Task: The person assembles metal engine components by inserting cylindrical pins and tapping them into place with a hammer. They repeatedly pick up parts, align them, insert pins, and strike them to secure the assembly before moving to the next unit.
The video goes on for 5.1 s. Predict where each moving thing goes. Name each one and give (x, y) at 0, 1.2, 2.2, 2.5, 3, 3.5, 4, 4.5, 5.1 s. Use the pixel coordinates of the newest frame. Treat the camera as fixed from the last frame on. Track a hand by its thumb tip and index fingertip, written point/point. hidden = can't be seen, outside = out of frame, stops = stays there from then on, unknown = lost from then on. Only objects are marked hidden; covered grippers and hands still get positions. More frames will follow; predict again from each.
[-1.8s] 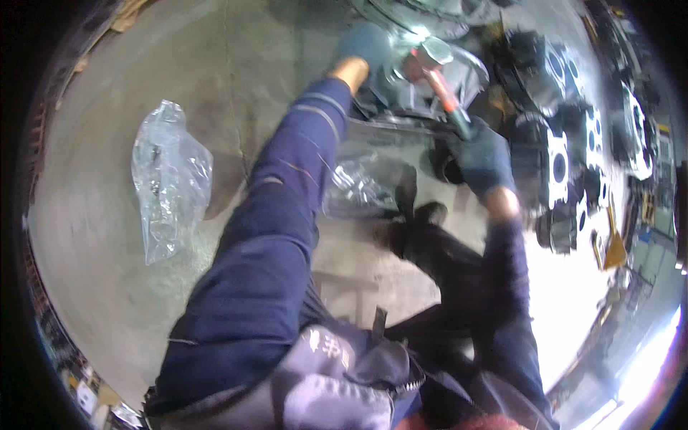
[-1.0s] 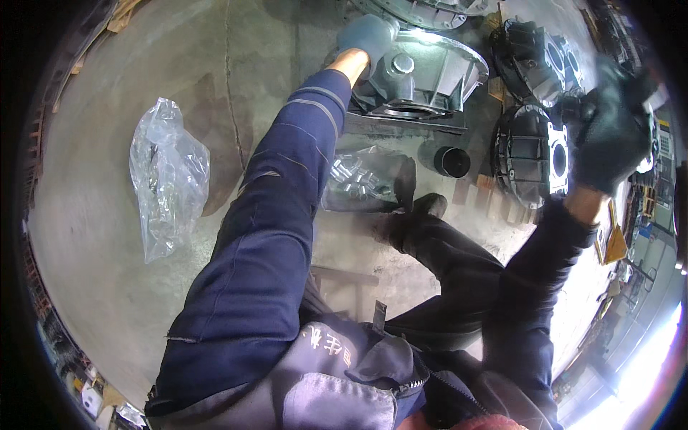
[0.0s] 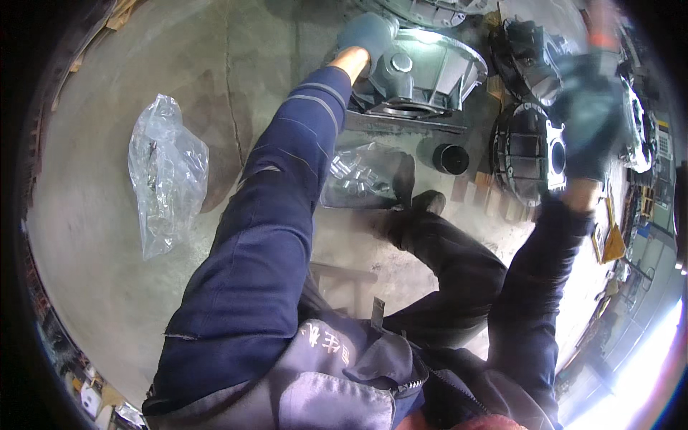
red-handled hammer: (602, 34) (395, 171) (371, 190) stops
grey metal bell housing: (419, 71) (419, 71) (419, 71) (419, 71) (415, 76) (436, 67) (444, 74) (437, 80) (408, 101)
steel driver punch: (401, 62) (401, 62) (400, 62) (417, 140) hidden hidden hidden hidden hidden
left hand: (397, 23)/(381, 30) (390, 16)/(370, 26) (353, 50)/(352, 35) (350, 31)/(341, 37) (336, 31)/(332, 42) (438, 9)/(403, 11) (438, 25)/(407, 32) (423, 25)/(393, 38) (424, 22)/(396, 27)
right hand: (553, 69)/(555, 64) (386, 202)/(385, 206) (396, 67)/(398, 50) (399, 141)/(409, 137) (378, 122)/(383, 110) (439, 104)/(404, 100) (447, 106)/(427, 95) (451, 113)/(420, 105) (403, 172)/(403, 168)

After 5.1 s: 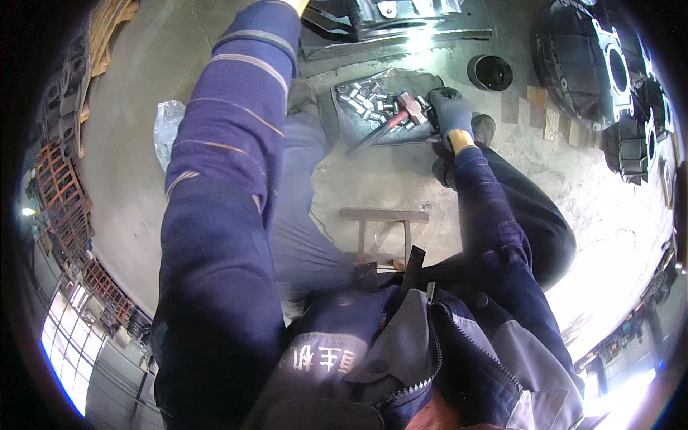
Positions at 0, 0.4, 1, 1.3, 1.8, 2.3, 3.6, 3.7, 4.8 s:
grey metal bell housing: (387, 13) (387, 18) outside outside outside stops
brass-lined cylindrical bushing: hidden hidden hidden (447, 37) (521, 30) (545, 40) (524, 29) (523, 28) (516, 38)
left hand: outside outside outside outside (502, 12)/(515, 10) (518, 30)/(525, 21) (512, 24)/(515, 2) (510, 23)/outside (494, 33)/(497, 3)
right hand: (434, 95)/(434, 91) (415, 101)/(417, 99) (383, 94)/(384, 93) (441, 45)/(449, 40) (509, 42)/(527, 22) (533, 53)/(557, 27) (517, 43)/(534, 10) (519, 44)/(535, 11) (522, 54)/(531, 20)

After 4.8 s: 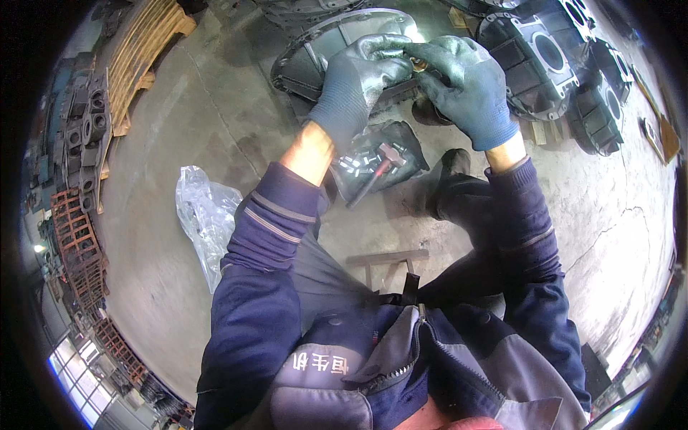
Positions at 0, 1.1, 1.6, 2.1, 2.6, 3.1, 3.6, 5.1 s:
grey metal bell housing: (337, 52) (348, 77) (349, 76) (350, 75) (353, 52) stops
brass-lined cylindrical bushing: (418, 64) (453, 107) (448, 110) (451, 106) (438, 38) (401, 31) (397, 32) (393, 36)
left hand: (404, 68)/(404, 46) (353, 13)/(334, 27) unknown
right hand: (424, 72)/(416, 47) (451, 109)/(460, 110) (448, 113)/(452, 111) (449, 108)/(454, 105) (441, 44)/(444, 31) (399, 36)/(405, 26) (398, 37)/(405, 25) outside

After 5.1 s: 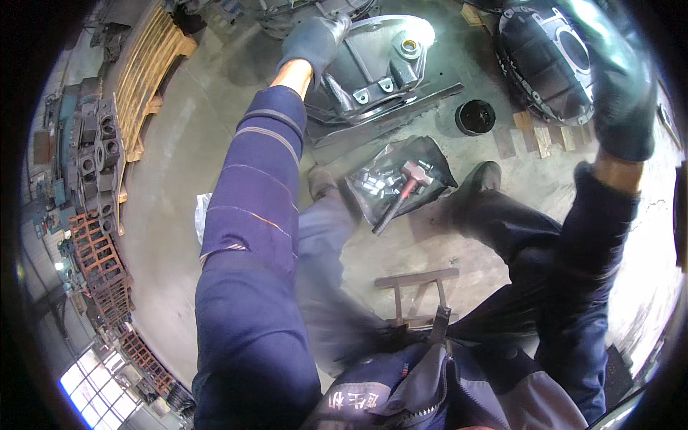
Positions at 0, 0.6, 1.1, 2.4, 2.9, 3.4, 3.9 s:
red-handled hammer: (405, 190) (406, 191) (411, 189) (462, 29) (447, 124) (383, 204) (383, 204)
grey metal bell housing: (365, 67) (367, 65) (369, 65) (372, 65) (365, 96) (357, 106) (370, 66)
steel driver punch: hidden hidden hidden hidden hidden (423, 192) (435, 178)

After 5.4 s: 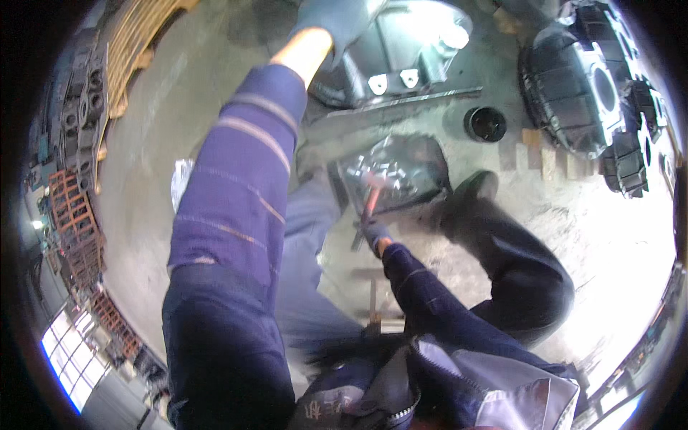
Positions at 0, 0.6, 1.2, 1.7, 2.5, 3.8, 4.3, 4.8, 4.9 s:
red-handled hammer: (371, 203) (579, 86) hidden hidden (498, 72) outside (553, 10) (522, 65) (573, 29)
grey metal bell housing: (389, 48) (394, 49) (396, 50) (393, 51) (394, 54) (398, 55) stops
left hand: outside/(368, 0) outside outside outside/(364, 0) outside/(366, 1) outside outside/(371, 0) stops
right hand: (354, 220)/(359, 220) (546, 143)/(544, 130) unknown

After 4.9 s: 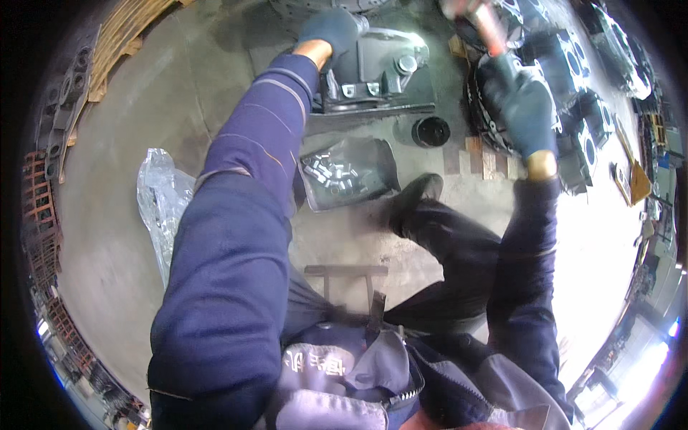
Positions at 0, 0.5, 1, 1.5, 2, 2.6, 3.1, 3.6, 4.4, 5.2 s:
red-handled hammer: (491, 37) (443, 111) (372, 186) (349, 182) (349, 182) (349, 182) (349, 182) (349, 182) hidden hidden
grey metal bell housing: (365, 67) (366, 68) (365, 69) (364, 68) (364, 68) (372, 82) (356, 79) (355, 85) (541, 206) (648, 302)
steel driver punch: (406, 64) (406, 64) (406, 64) (409, 62) (393, 160) hidden hidden hidden hidden hidden
brass-lined cylindrical bushing: hidden hidden hidden hidden (403, 70) (403, 83) (406, 82) (406, 96) (591, 255) (653, 318)
left hand: (366, 23)/(350, 24) (365, 17)/(347, 23) (361, 22)/(345, 25) (363, 24)/(346, 25) (363, 23)/(345, 27) (368, 39)/(349, 49) (370, 51)/(352, 56) (366, 54)/(348, 57) (641, 224)/(622, 211) unknown
right hand: (491, 85)/(510, 87) (427, 157)/(434, 157) (369, 195)/(376, 197) (400, 65)/(412, 55) (382, 163)/(387, 163) (357, 132)/(365, 121) (366, 118)/(373, 113) (393, 130)/(375, 129) (498, 255)/(485, 237) (624, 320)/(627, 309)

